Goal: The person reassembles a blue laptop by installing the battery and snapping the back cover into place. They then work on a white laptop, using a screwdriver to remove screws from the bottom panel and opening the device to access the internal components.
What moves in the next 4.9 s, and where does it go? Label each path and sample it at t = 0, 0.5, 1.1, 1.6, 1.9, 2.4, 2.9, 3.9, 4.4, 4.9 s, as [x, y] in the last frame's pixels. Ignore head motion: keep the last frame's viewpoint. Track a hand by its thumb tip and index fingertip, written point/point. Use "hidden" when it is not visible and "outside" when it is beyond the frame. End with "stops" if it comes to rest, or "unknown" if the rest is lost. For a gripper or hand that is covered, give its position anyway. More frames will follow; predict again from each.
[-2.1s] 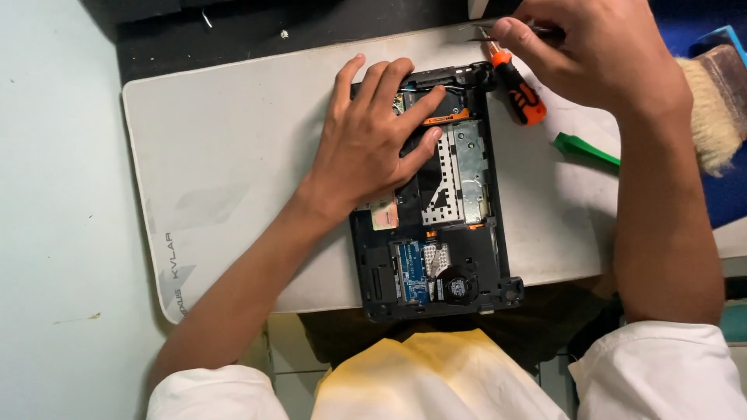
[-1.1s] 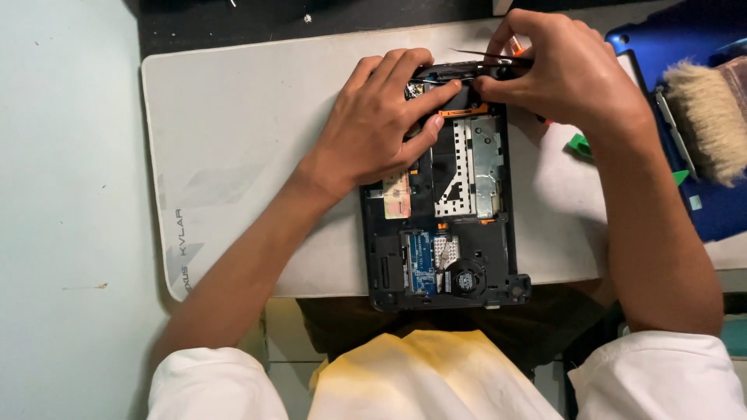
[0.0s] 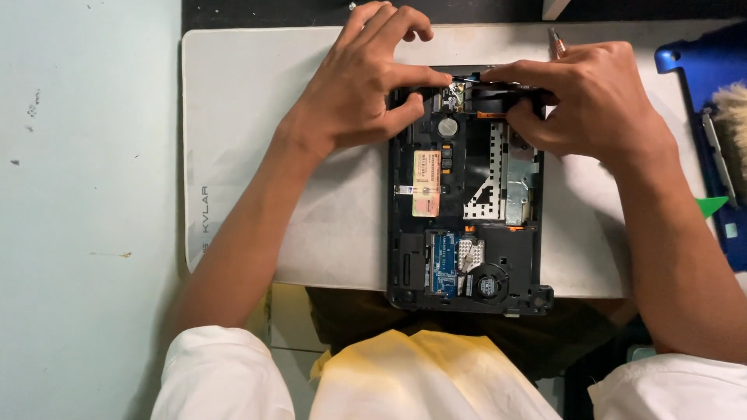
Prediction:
black curved tweezers: [511, 91] [522, 98] [569, 61] [562, 63] [568, 60] [536, 64] [538, 66] [532, 66] [548, 82] [564, 97]
left hand: [424, 94]/[448, 78] [444, 103]/[435, 94] [446, 104]/[468, 86] [447, 91]/[472, 90] [436, 100]/[457, 81] [427, 120]/[444, 88] [431, 124]/[451, 89] [429, 124]/[451, 94] unknown
right hand: [521, 99]/[489, 74] [532, 102]/[496, 77] [575, 69]/[539, 55] [566, 72]/[535, 58] [573, 67]/[542, 53] [538, 71]/[516, 55] stops

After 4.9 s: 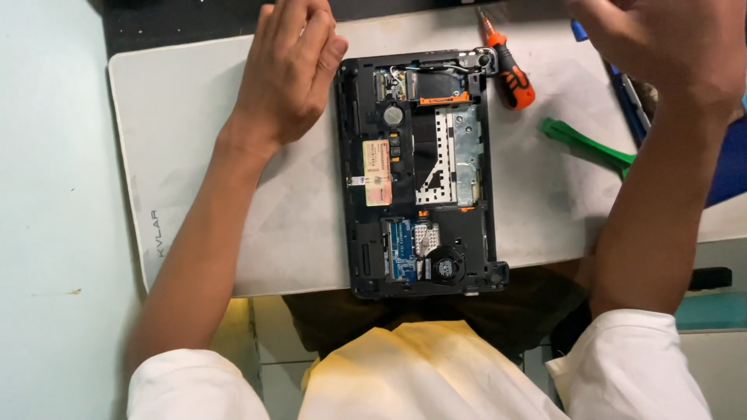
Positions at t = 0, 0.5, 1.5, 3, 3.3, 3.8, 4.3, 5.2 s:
black curved tweezers: [532, 62] [548, 75] stops
blue-handled paintbrush: [681, 67] [681, 67] outside outside [698, 81] stops
flat black labeled battery with metal bracket: hidden hidden [636, 103] [545, 30] [460, 60] [502, 65] [513, 109] [508, 137]
left hand: [341, 43]/[327, 45] [417, 142]/[422, 32] [423, 140]/[437, 44] outside [442, 27]/outside [458, 68]/[453, 17] [466, 101]/[464, 43] [473, 109]/[477, 61]

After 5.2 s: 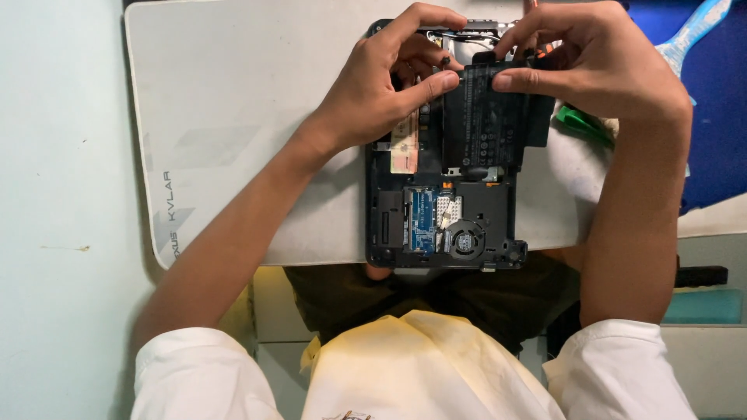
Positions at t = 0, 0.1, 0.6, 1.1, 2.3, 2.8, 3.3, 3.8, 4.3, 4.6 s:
flat black labeled battery with metal bracket: [493, 114] [493, 117] [492, 113] [492, 111] [489, 117] [490, 100] [499, 62] [461, 135] [476, 80] [472, 108]
left hand: [458, 82]/[463, 30] [459, 83]/[466, 31] [453, 73]/[460, 25] [449, 70]/[456, 21] [458, 71]/[476, 39] [453, 67]/[465, 20] [453, 71]/[463, 18] [466, 87]/[487, 55] [463, 90]/[469, 22] [457, 93]/[476, 41]
right hand: [496, 86]/[500, 59] [499, 90]/[500, 61] [498, 87]/[503, 59] [495, 89]/[504, 62] [495, 97]/[509, 64] [513, 80]/[514, 37] [545, 39]/[549, 20] [506, 113]/[485, 38] [503, 90]/[519, 6] [517, 73]/[512, 61]

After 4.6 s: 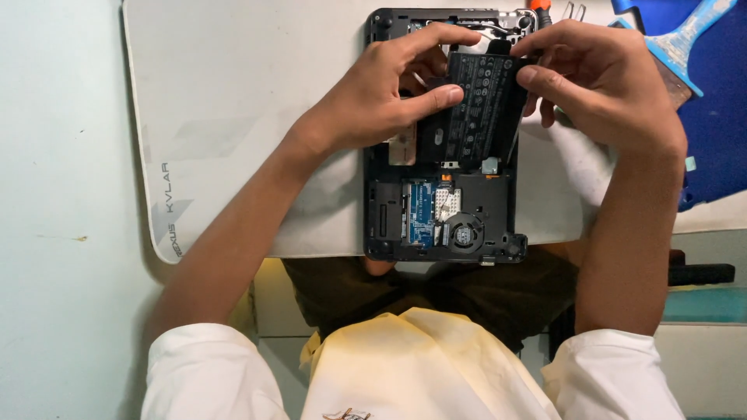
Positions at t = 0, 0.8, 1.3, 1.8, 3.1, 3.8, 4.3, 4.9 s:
left hand: [459, 92]/[478, 39] [471, 85]/[481, 26] [477, 98]/[487, 37] [471, 112]/[469, 58] [466, 79]/[457, 55] [460, 63]/[455, 17] [466, 68]/[454, 29] [473, 86]/[462, 54]
right hand: [520, 71]/[516, 59] [533, 64]/[521, 54] [544, 62]/[531, 50] [522, 69]/[520, 57] [515, 67]/[511, 54] [524, 64]/[532, 31] [526, 59]/[536, 29] [514, 72]/[534, 47]

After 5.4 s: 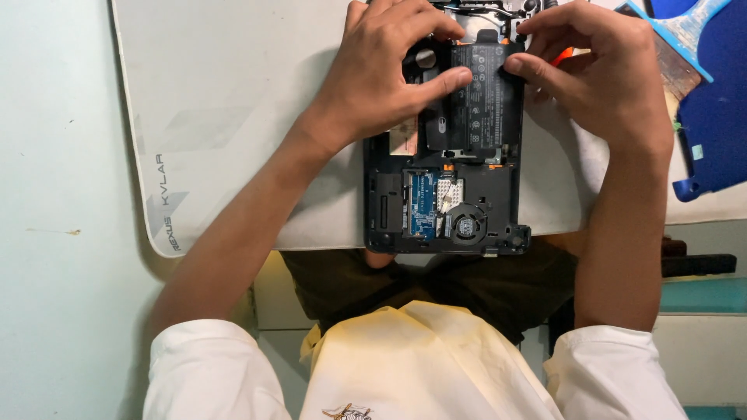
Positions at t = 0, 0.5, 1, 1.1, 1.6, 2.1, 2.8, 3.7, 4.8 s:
left hand: [467, 78]/[459, 40] [455, 149]/[474, 34] [456, 154]/[477, 42] [456, 153]/[478, 42] [451, 154]/[476, 47] [444, 145]/[477, 48] [447, 164]/[481, 53] [455, 98]/[471, 45] [450, 104]/[435, 66]
right hand: [506, 64]/[524, 35] [505, 68]/[522, 38] [508, 69]/[523, 37] [508, 70]/[523, 38] [507, 70]/[523, 38] [508, 63]/[527, 38] [512, 61]/[535, 33] [506, 61]/[520, 45] [500, 80]/[502, 54]

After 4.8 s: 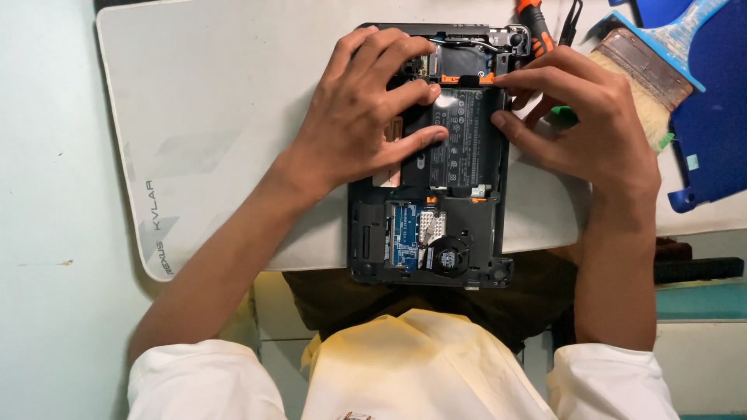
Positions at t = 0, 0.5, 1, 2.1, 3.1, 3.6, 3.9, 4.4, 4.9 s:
black open laptop chassis: [432, 156] [432, 156] [432, 156] [432, 156] [361, 125] [367, 114] stops
blue-handled paintbrush: [648, 63] [648, 63] [648, 63] [736, 56] [580, 96] outside [161, 217] [466, 83] outside
flat black labeled battery with metal bracket: [455, 138] [455, 148] [382, 122] stops
left hand: [445, 134]/[427, 97] [418, 130]/[425, 58] [433, 142]/[450, 61] [470, 271]/[473, 160] [333, 205]/[312, 165] [356, 220]/[263, 93] [104, 156]/[149, 78] [332, 173]/[291, 90] [332, 184]/[303, 92]
right hand: [497, 112]/[499, 85] [477, 158]/[475, 97] [616, 40]/[617, 31] [675, 68]/[726, 34] [564, 145]/[631, 70] [446, 3]/outside [276, 189]/[242, 172] [487, 100]/[525, 60] outside

